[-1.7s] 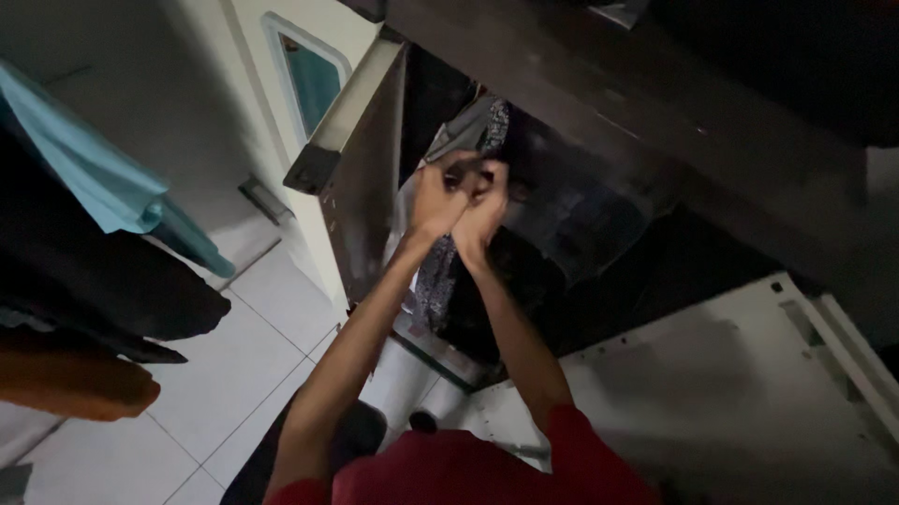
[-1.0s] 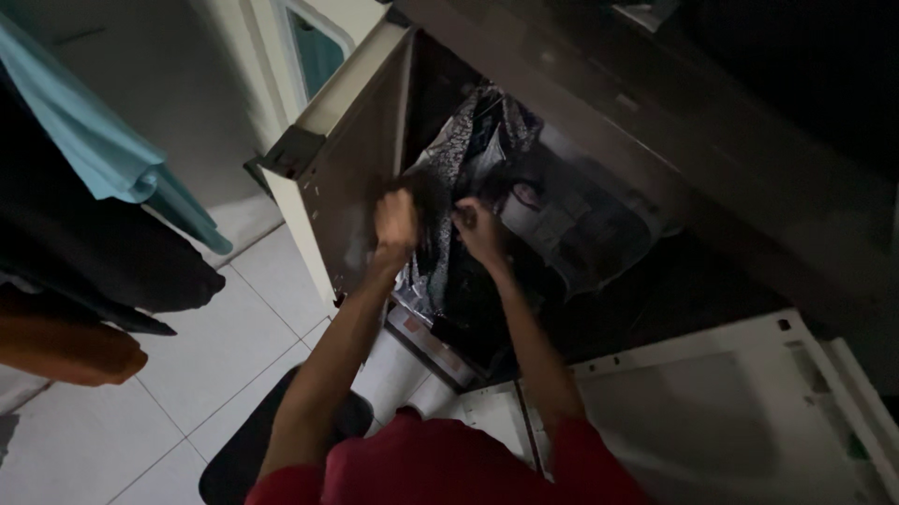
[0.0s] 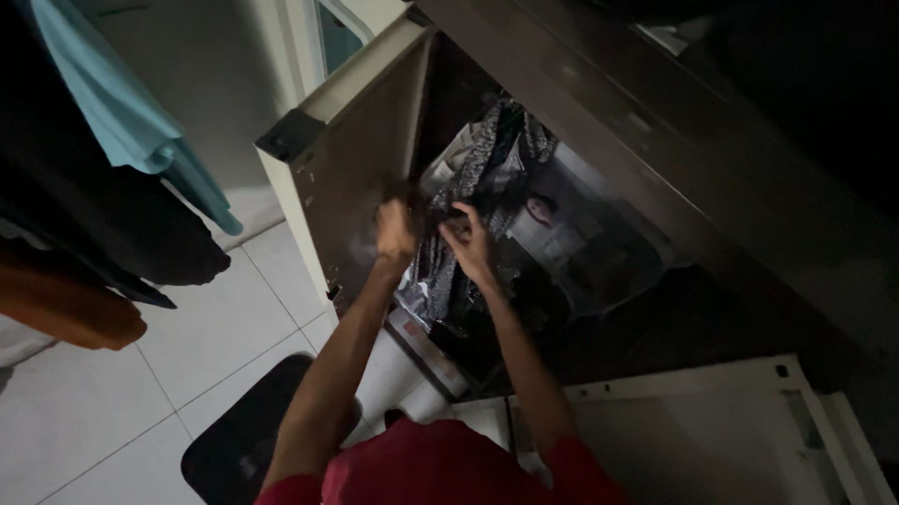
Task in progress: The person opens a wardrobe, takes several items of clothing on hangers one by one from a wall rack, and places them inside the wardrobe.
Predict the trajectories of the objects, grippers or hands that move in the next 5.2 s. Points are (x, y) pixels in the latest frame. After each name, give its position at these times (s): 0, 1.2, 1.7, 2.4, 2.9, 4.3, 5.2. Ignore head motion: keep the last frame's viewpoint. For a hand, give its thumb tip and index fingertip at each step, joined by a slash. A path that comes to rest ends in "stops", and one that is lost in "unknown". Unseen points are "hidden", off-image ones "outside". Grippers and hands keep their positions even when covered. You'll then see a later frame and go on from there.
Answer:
left hand: (416, 205)/(410, 195) (332, 360)/(332, 347) (138, 486)/(143, 469) outside outside outside outside
right hand: (442, 228)/(452, 204) (372, 324)/(365, 318) (248, 397)/(240, 397) outside outside outside outside

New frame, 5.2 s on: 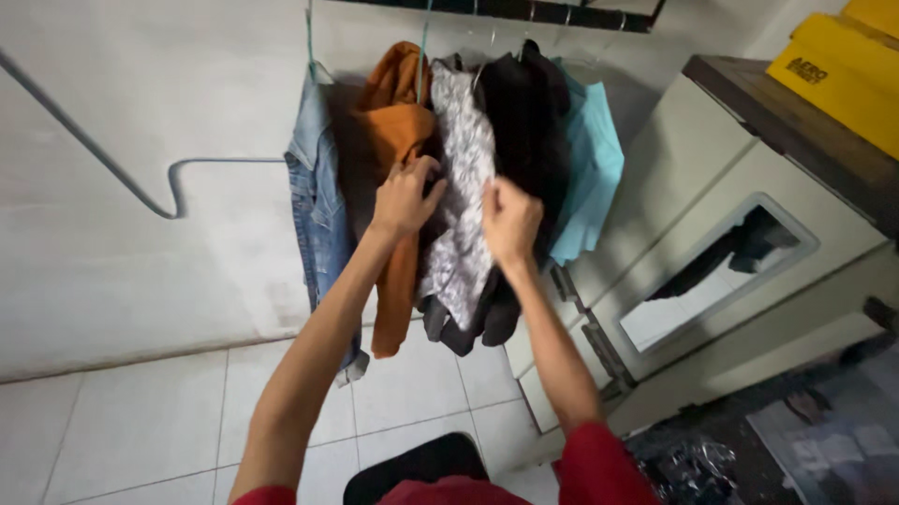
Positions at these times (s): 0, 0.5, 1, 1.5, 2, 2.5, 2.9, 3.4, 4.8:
light patterned shirt on hanger: (461, 196) (461, 261) (446, 360) (504, 430) outside outside outside outside outside
left hand: (444, 183)/(436, 172) (458, 323)/(452, 317) (395, 430)/(385, 423) (489, 440)/(485, 429) (610, 483)/(608, 470) outside outside outside outside
right hand: (487, 184)/(491, 197) (435, 357)/(445, 348) (498, 356)/(497, 325) (593, 426)/(593, 422) outside outside outside outside outside

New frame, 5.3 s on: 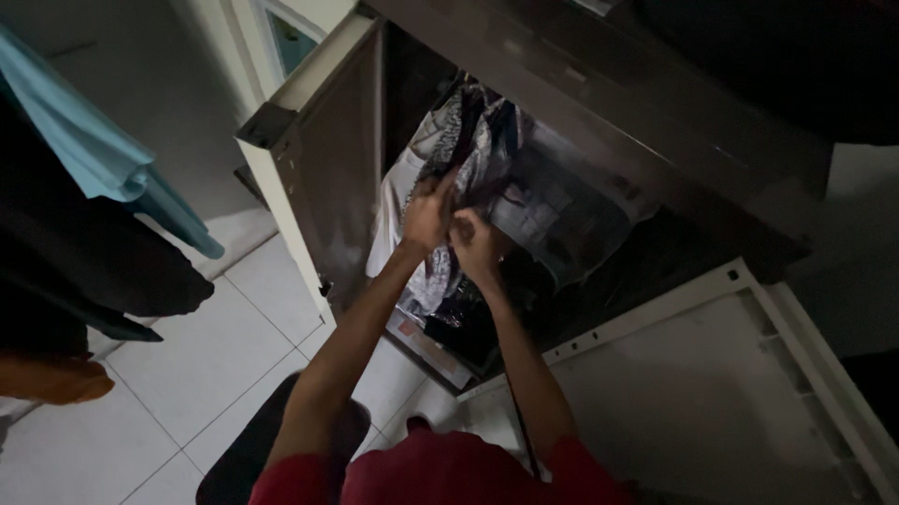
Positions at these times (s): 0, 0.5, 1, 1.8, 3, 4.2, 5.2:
light patterned shirt on hanger: (457, 203) (433, 215) stops
left hand: (451, 192)/(454, 170) (370, 305)/(367, 282) (222, 425)/(224, 417) outside outside outside outside
right hand: (450, 224)/(453, 219) (395, 276)/(400, 268) (244, 410)/(261, 415) outside outside outside (192, 457)/(190, 446)

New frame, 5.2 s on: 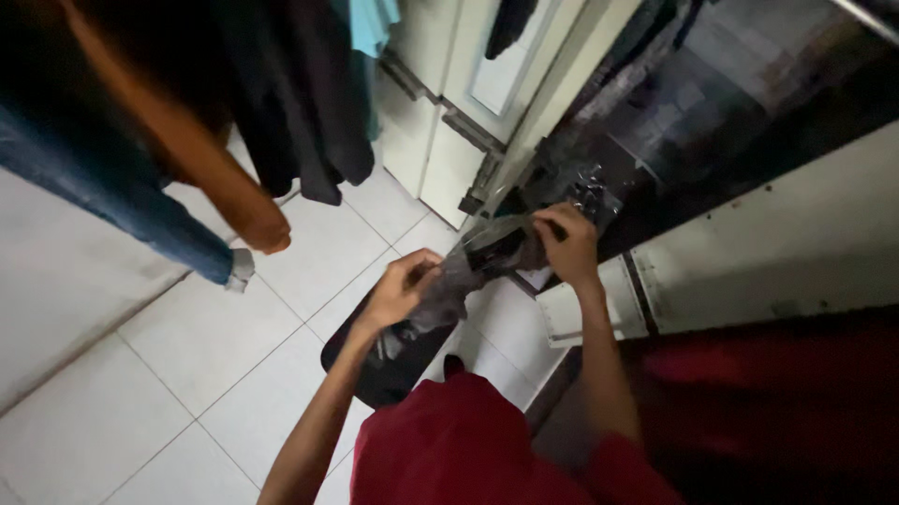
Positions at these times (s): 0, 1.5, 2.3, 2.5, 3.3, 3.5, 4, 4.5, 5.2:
black and white patterned shirt on hanger: (609, 24) (609, 24) (609, 24) (609, 24) (649, 7) (667, 6) (685, 36) (679, 53) (644, 91)
light patterned shirt on hanger: (611, 91) (611, 91) (611, 91) (611, 91) (648, 37) (651, 42) (662, 68) (660, 88) (650, 116)
dark grey shirt on hanger: (464, 281) (621, 193) (669, 80) (650, 81) (674, 57) (677, 55) (683, 76) (674, 89) (663, 127)
left hand: (438, 273)/(440, 267) (655, 166)/(658, 150) outside outside (697, 7)/outside (703, 16)/outside (705, 48)/(720, 30) (689, 88)/(702, 70) (428, 188)/(430, 178)
right hand: (536, 220)/(537, 211) (662, 148)/(660, 163) (760, 29)/(748, 30) (746, 32)/(735, 36) (699, 37)/(722, 18) (693, 49)/(718, 23) (698, 56)/(723, 33) (715, 68)/(750, 35) (498, 173)/(498, 174)

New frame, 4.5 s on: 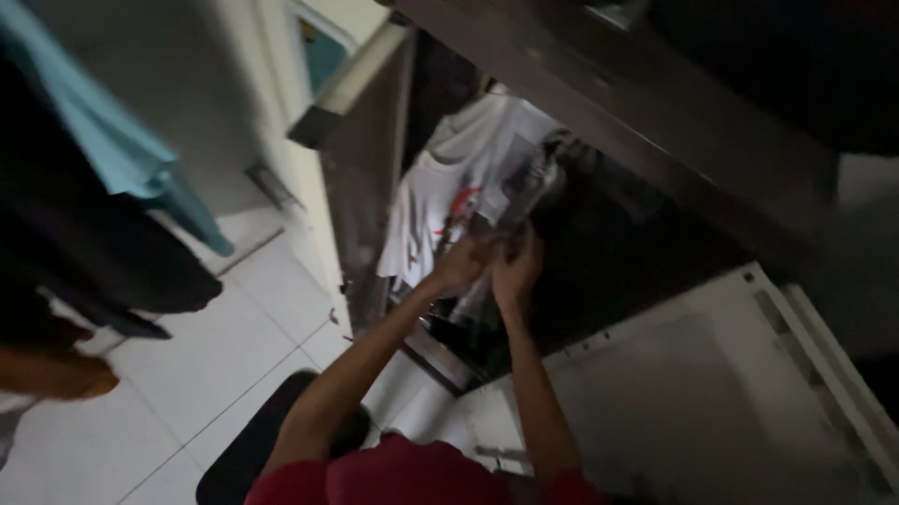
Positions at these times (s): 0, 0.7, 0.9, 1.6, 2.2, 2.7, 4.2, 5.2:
black and white patterned shirt on hanger: (513, 203) (413, 257) stops
light patterned shirt on hanger: (503, 231) (424, 283) stops
dark grey shirt on hanger: (520, 231) (448, 294) stops
light blue t-shirt on hanger: (105, 126) (105, 126) (105, 126) (105, 126) (83, 101) (108, 130) (106, 433) (145, 423)
left hand: (491, 256)/(504, 238) (181, 376)/(190, 361) (65, 381)/(75, 370) outside outside outside outside outside
right hand: (504, 243)/(526, 218) (240, 374)/(232, 378) (148, 383)/(136, 385) (78, 199)/(82, 185) outside (17, 75)/(40, 88) (19, 378)/(39, 366) (96, 375)/(109, 366)

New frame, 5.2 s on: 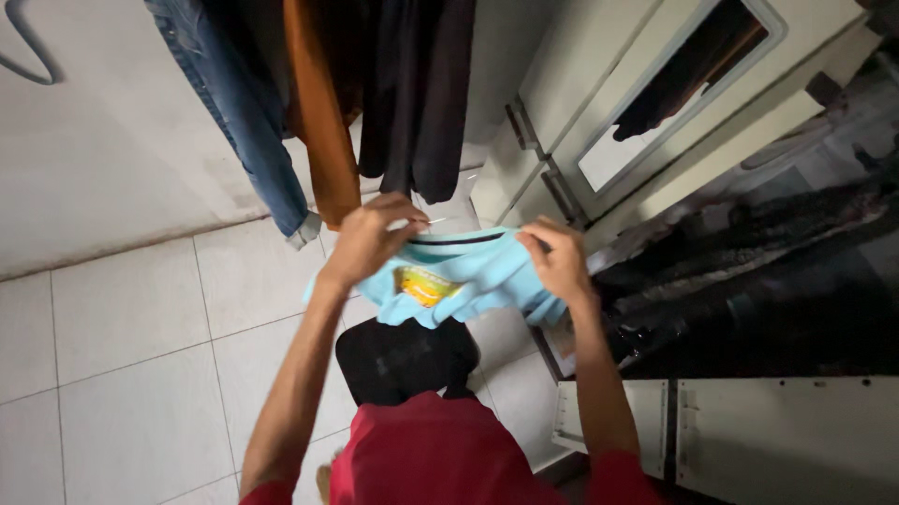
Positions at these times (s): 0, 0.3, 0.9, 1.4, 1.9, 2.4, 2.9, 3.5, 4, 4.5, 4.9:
black and white patterned shirt on hanger: (751, 241) (751, 241) (751, 241) (751, 241) (751, 241) (751, 241) (751, 241) (751, 241) (751, 241) outside outside
light patterned shirt on hanger: (751, 269) (751, 269) (751, 269) (751, 269) (751, 269) (751, 269) outside (875, 237) (875, 237) (837, 235) (830, 237)
dark grey shirt on hanger: (759, 290) (759, 290) (759, 290) (759, 290) (759, 290) (759, 290) outside (898, 245) (898, 245) (889, 237) (883, 239)
light blue t-shirt on hanger: (449, 278) (467, 279) (455, 278) (496, 281) (547, 306) (644, 294) (735, 221) (830, 189) (798, 193) stops
white t-shirt with red print on hanger: (716, 196) (716, 196) (716, 196) (716, 196) (716, 196) (716, 196) (716, 196) (716, 196) (716, 196) outside outside
left hand: (419, 227)/(422, 220) (400, 231)/(406, 223) (413, 218)/(414, 211) (426, 252)/(425, 253) (536, 311)/(530, 313) (619, 288)/(618, 283) (732, 222)/(730, 218) (891, 141)/(888, 136) (843, 133)/(822, 105) (805, 164)/(830, 130) (806, 143)/(796, 141)
right hand: (518, 233)/(523, 231) (541, 239)/(547, 239) (551, 244)/(559, 242) (598, 235)/(606, 233) (663, 280)/(671, 275) (710, 295)/(746, 273) (771, 238)/(790, 235) (829, 275)/(825, 256) outside (877, 207)/outside (889, 205)/outside

